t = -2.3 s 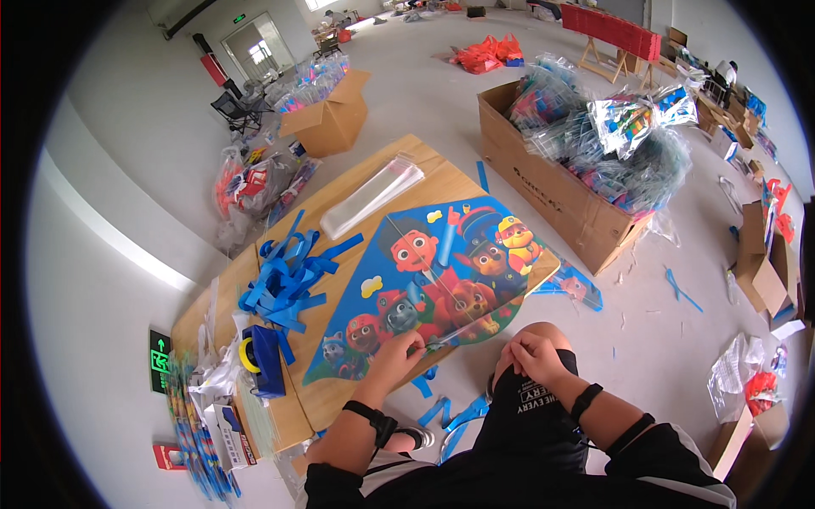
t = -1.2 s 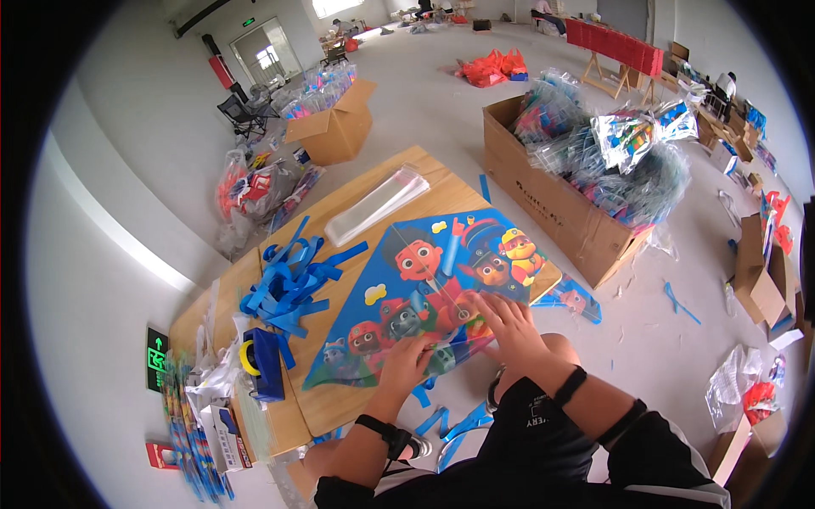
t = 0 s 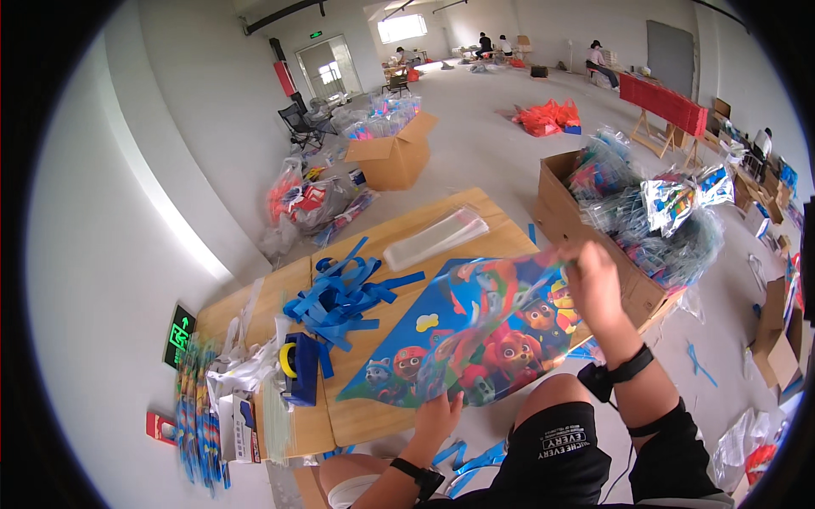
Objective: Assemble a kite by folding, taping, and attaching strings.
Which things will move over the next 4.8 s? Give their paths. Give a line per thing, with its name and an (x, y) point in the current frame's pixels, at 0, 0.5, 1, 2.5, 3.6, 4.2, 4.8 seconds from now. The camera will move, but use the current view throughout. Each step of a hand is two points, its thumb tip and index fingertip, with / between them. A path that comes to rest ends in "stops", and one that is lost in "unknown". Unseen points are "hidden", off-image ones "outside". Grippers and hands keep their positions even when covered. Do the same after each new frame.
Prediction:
blue cartoon-print kite sheet: (490, 312) (568, 333) hidden hidden (608, 369) (429, 422) outside
blue cartoon-print kite sheet: (503, 350) (503, 350) (472, 339) (482, 333) (474, 392) stops
left hand: (462, 398)/(445, 379) (437, 407)/(447, 405) (493, 350)/(490, 341) (450, 304)/(447, 301) (459, 336)/(479, 329) (357, 358)/(350, 312) (381, 476)/(373, 460)
right hand: (577, 264)/(570, 256) (666, 239)/(690, 217) unknown

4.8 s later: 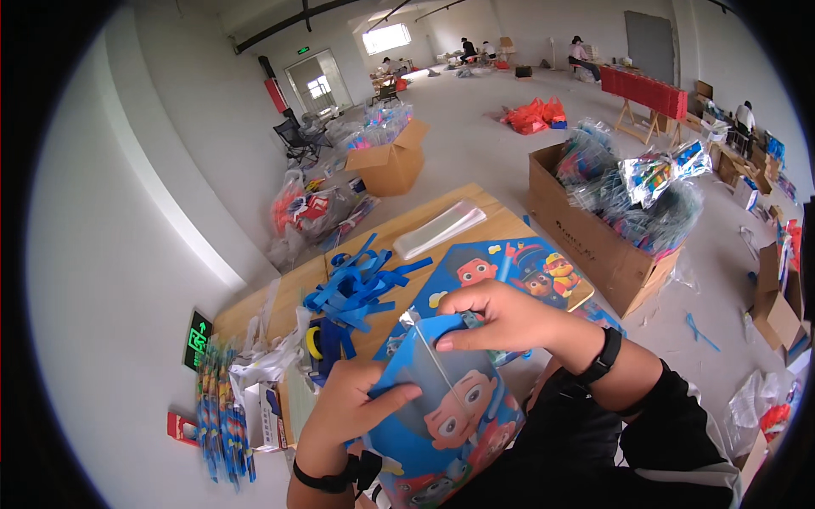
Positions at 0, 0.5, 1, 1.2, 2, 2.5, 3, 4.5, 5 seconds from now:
blue cartoon-print kite sheet: (456, 426) (449, 437) (452, 439) (451, 440) (456, 437) (509, 419) (522, 411) (497, 408) (444, 438)
left hand: (419, 397)/(410, 385) (403, 349)/(376, 313) (401, 346)/(387, 330) (399, 346)/(384, 331) (412, 384)/(408, 373) (314, 379)/(312, 374) (316, 360)/(324, 368) (321, 394)/(316, 395) (354, 373)/(398, 360)
right hand: (445, 354)/(436, 340) (426, 363)/(428, 348) (423, 367)/(432, 347) (423, 369)/(422, 347) (485, 376)/(492, 358) (591, 330)/(600, 328) (591, 347)/(603, 344) (565, 350)/(573, 341) (454, 404)/(456, 386)

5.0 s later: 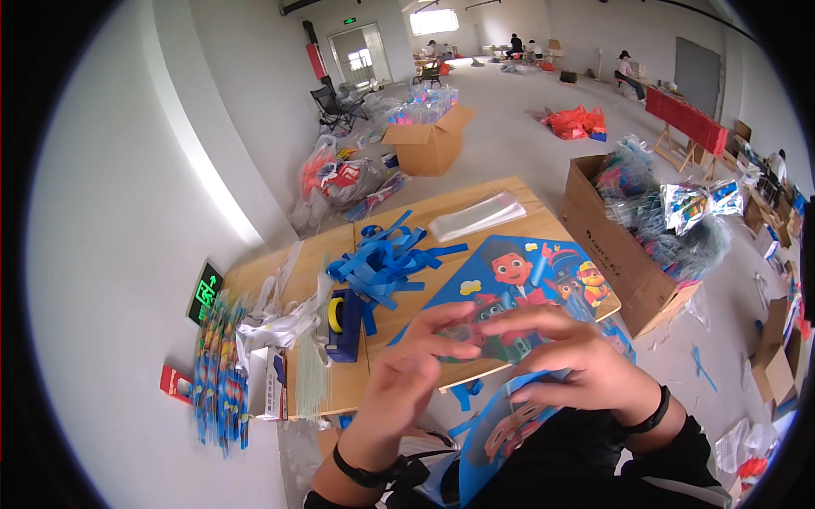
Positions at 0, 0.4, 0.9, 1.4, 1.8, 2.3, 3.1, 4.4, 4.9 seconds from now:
blue cartoon-print kite sheet: (503, 435) (524, 435) (529, 436) (522, 435) (529, 416) (521, 415) (524, 414) (523, 418) (521, 421)
small piece of clear tape: (471, 333) (505, 348) (496, 334) (494, 341) (488, 323) (515, 320) (502, 313) (489, 324) (486, 325)
left hand: (424, 359)/(468, 349) (514, 368)/(511, 351) (517, 365)/(500, 328) (493, 347)/(491, 325) (447, 336)/(468, 320) (486, 327)/(510, 322) (481, 316)/(499, 315) (491, 339)/(487, 313) (485, 331)/(483, 309)
right hand: (517, 401)/(525, 381) (530, 403)/(537, 380) (527, 410)/(523, 381) (520, 401)/(512, 369) (530, 367)/(538, 355) (518, 348)/(513, 332) (511, 343)/(510, 323) (510, 347)/(510, 333) (502, 350)/(511, 336)

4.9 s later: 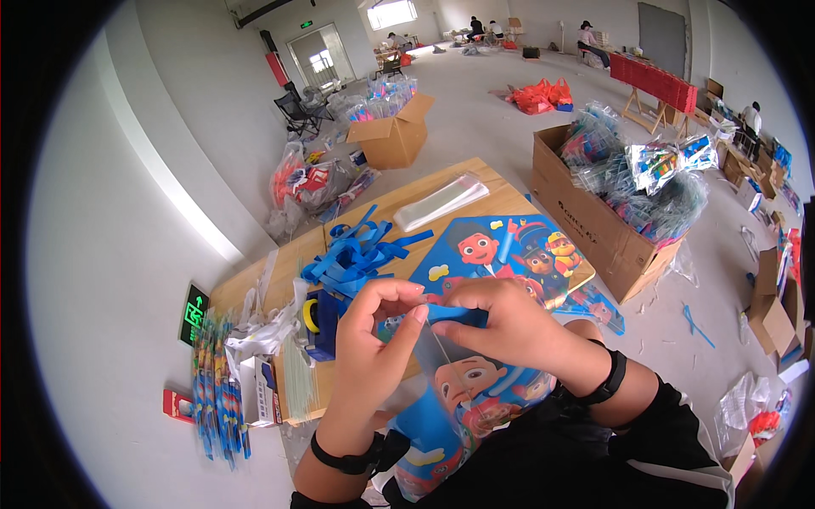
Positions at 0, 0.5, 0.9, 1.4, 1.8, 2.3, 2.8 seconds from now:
blue cartoon-print kite sheet: (471, 401) (472, 405) (470, 405) (469, 409) (476, 382) (503, 319) (486, 312)
left hand: (422, 314)/(416, 292) (426, 318)/(404, 282) (425, 327)/(409, 319) (424, 344)/(411, 343) (414, 362)/(403, 330) (398, 321)/(393, 308) (408, 302)/(405, 292)
right hand: (443, 331)/(453, 317) (445, 339)/(457, 323) (445, 343)/(447, 326) (442, 353)/(449, 334) (536, 302)/(541, 280) (557, 221)/(562, 215) (508, 310)/(503, 290)

